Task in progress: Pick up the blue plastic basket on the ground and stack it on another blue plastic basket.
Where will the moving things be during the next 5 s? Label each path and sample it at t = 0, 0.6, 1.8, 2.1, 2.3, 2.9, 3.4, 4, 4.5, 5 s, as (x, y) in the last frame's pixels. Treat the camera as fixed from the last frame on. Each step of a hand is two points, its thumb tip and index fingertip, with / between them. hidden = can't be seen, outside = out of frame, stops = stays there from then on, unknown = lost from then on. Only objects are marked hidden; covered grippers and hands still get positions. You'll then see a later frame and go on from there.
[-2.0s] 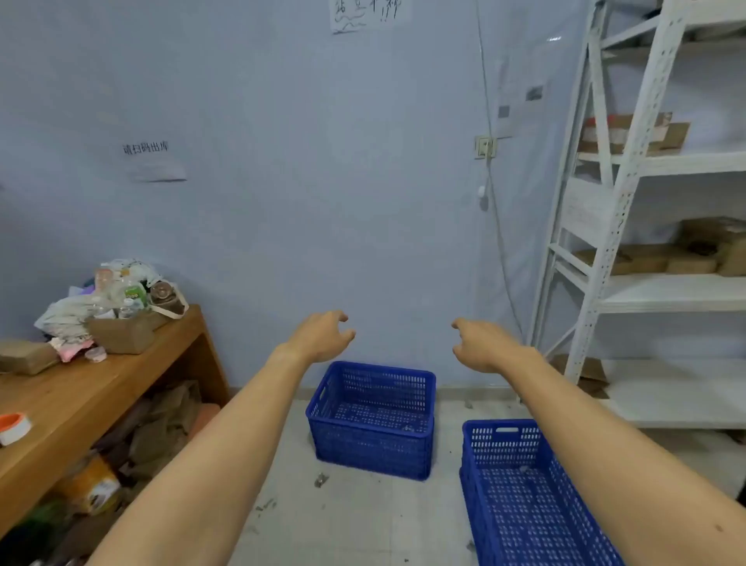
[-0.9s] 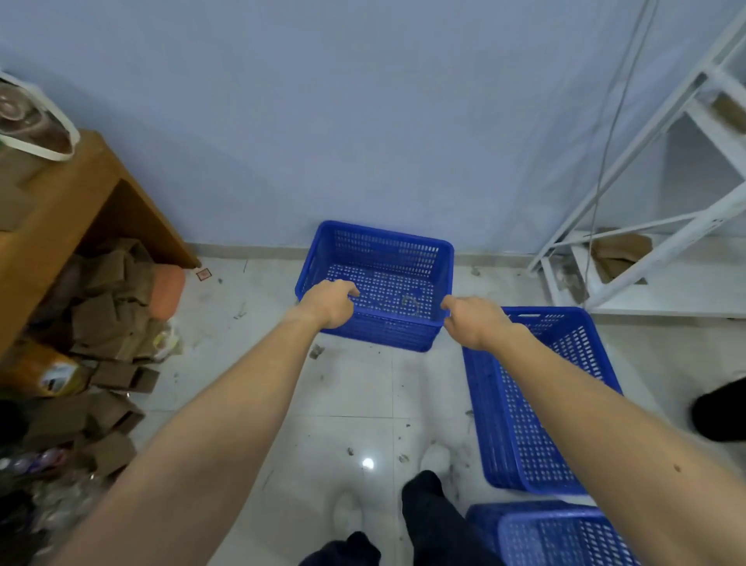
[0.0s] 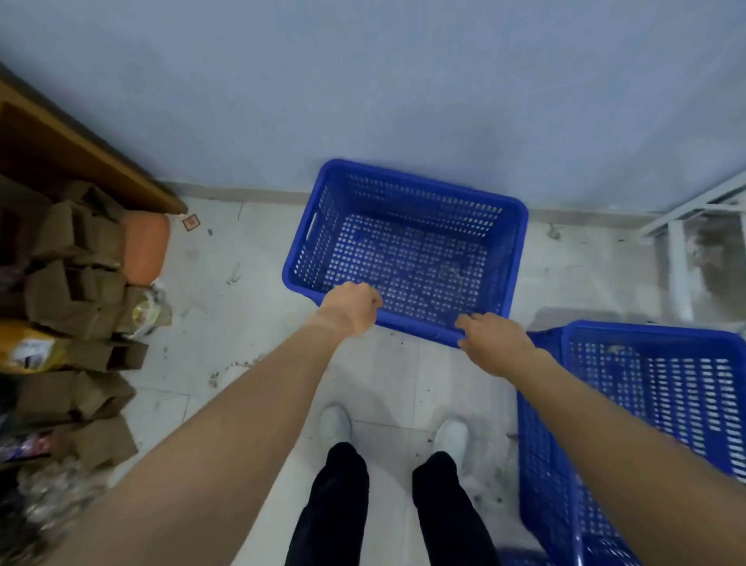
blue plastic basket: (406, 253) (406, 259) (419, 234) (403, 241) stops
left hand: (363, 303)/(378, 308) (364, 311)/(364, 302) (389, 296)/(393, 291) (387, 298)/(394, 279) (398, 301)/(406, 270) (584, 439)/(595, 401) outside (658, 543)/(643, 529) (593, 442)/(579, 410) (580, 447)/(570, 437)
right hand: (462, 333)/(460, 323) (432, 338)/(434, 326) (465, 312)/(467, 306) (474, 303)/(476, 303) (505, 307)/(508, 303) outside outside outside (705, 551)/(713, 542) outside

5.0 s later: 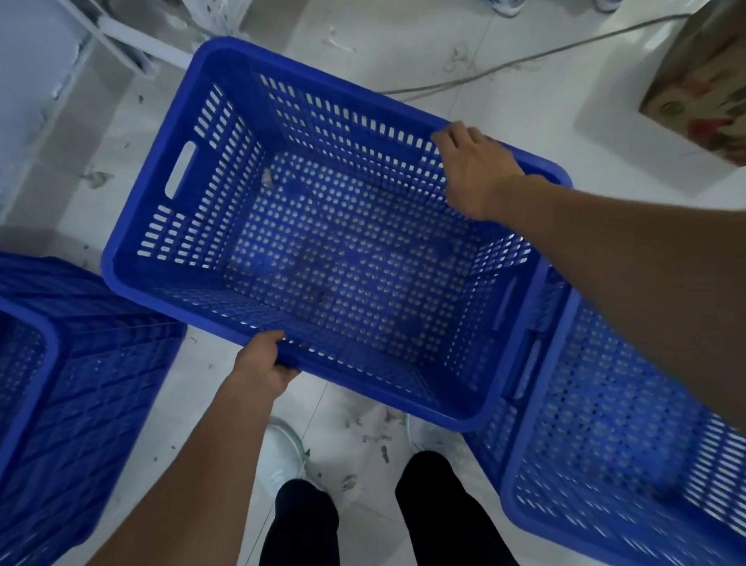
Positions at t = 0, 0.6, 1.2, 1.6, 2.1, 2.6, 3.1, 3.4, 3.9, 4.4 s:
blue plastic basket: (338, 239) (339, 246) (343, 261) (349, 289) (316, 279) outside outside outside outside outside
left hand: (291, 332)/(286, 330) (298, 341)/(297, 337) (287, 365)/(285, 359) (262, 391)/(259, 377) (32, 522)/(54, 483) unknown
right hand: (454, 188)/(441, 138) (448, 179)/(438, 125) (434, 159)/(436, 123) (441, 134)/(432, 119) outside unknown

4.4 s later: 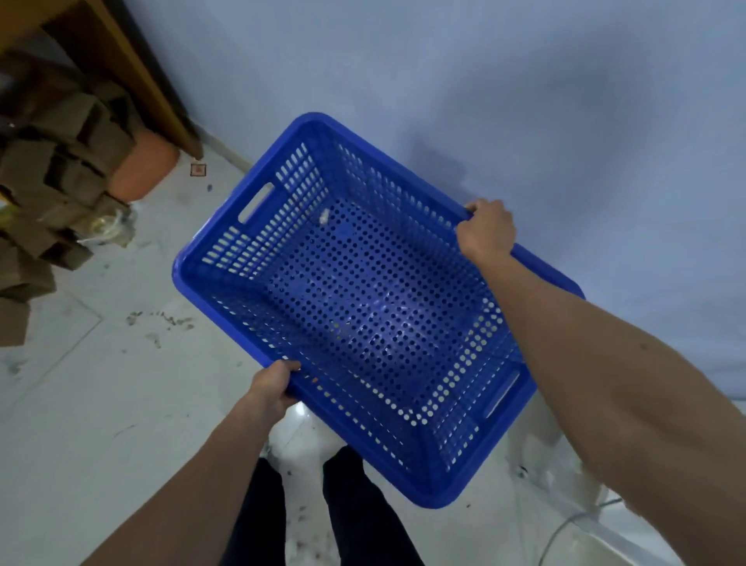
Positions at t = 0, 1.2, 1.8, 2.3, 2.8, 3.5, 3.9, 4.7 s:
blue plastic basket: (375, 306) (368, 306) (373, 286) (379, 267) (391, 263) stops
left hand: (299, 366)/(299, 364) (317, 343)/(317, 339) (322, 321)/(312, 358) (308, 301)/(274, 325) (271, 312)/(290, 300) (279, 306)/(292, 295) (290, 311)/(297, 294) (310, 354)/(313, 308)
right hand: (472, 225)/(470, 209) (460, 213)/(455, 198) (389, 300)/(379, 279) (350, 364)/(372, 354) (377, 386)/(376, 364) (385, 387)/(386, 354) (388, 385)/(387, 356) (373, 388)/(392, 371)

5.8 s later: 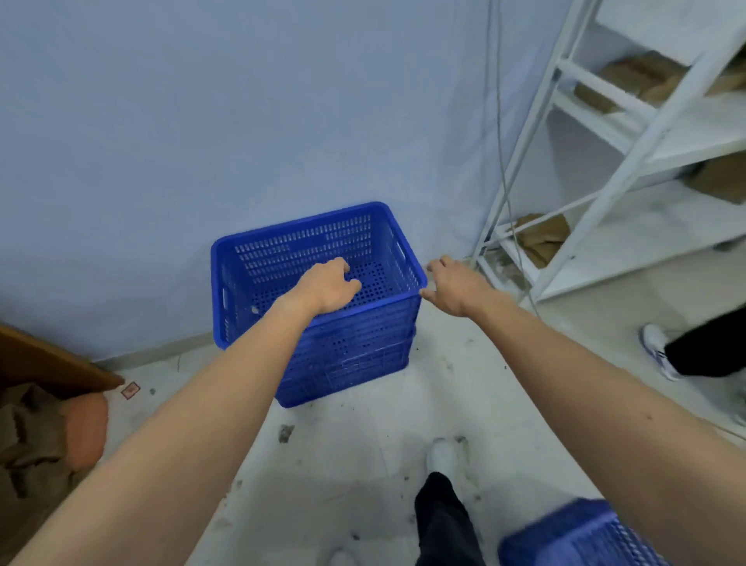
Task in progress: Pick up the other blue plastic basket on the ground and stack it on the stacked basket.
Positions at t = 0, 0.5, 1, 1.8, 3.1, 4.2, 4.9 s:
blue plastic basket: (577, 539) (577, 539) (577, 539) (577, 539) outside (669, 546) (472, 299)
left hand: (358, 283)/(345, 269) (504, 399)/(490, 374) outside outside outside outside (367, 412)/(354, 399)
right hand: (419, 290)/(431, 269) (582, 442)/(597, 412) outside outside outside outside (668, 169)/(648, 150)

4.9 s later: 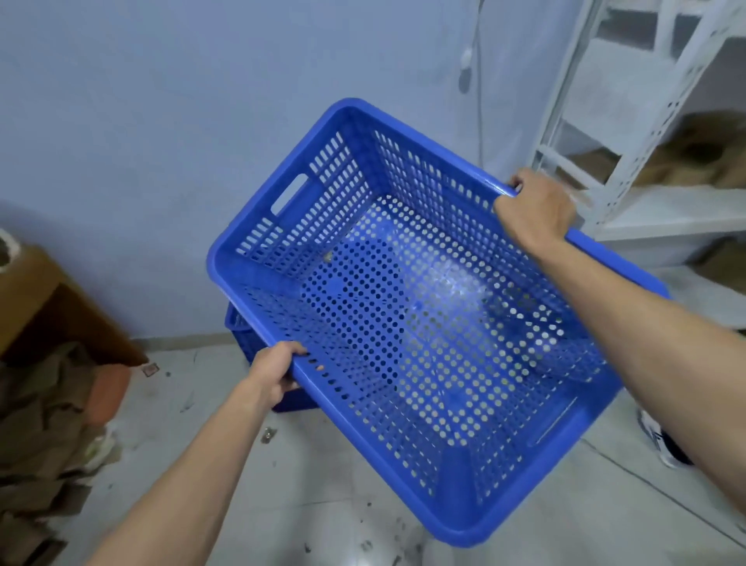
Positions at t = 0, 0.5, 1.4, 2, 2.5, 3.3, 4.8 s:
blue plastic basket: (431, 315) (353, 257) (320, 226) (322, 227) (325, 233) (313, 226) (303, 216)
left hand: (307, 353)/(302, 346) (271, 321)/(267, 321) (276, 285)/(272, 285) (281, 272)/(279, 272) (286, 269)/(286, 274) (290, 260)/(287, 259) (263, 256)/(259, 257)
right hand: (507, 202)/(502, 191) (388, 155)/(379, 148) (315, 137)/(308, 136) (316, 151)/(312, 145) (325, 158)/(317, 153) (326, 172)/(320, 162) (345, 249)/(353, 247)

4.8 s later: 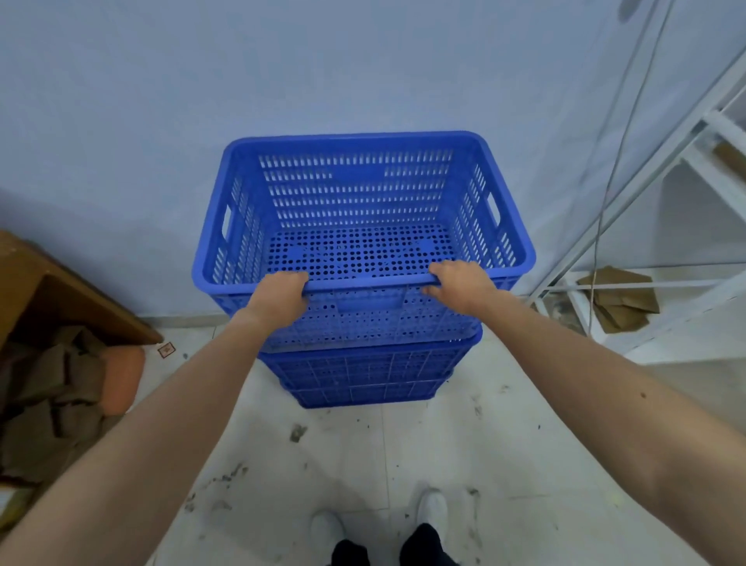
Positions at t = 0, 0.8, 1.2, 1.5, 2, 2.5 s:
left hand: (305, 295)/(300, 295) (297, 297)/(294, 292) (285, 293)/(296, 282) (276, 293)/(289, 280) (315, 314)/(294, 286) (325, 314)/(298, 282)

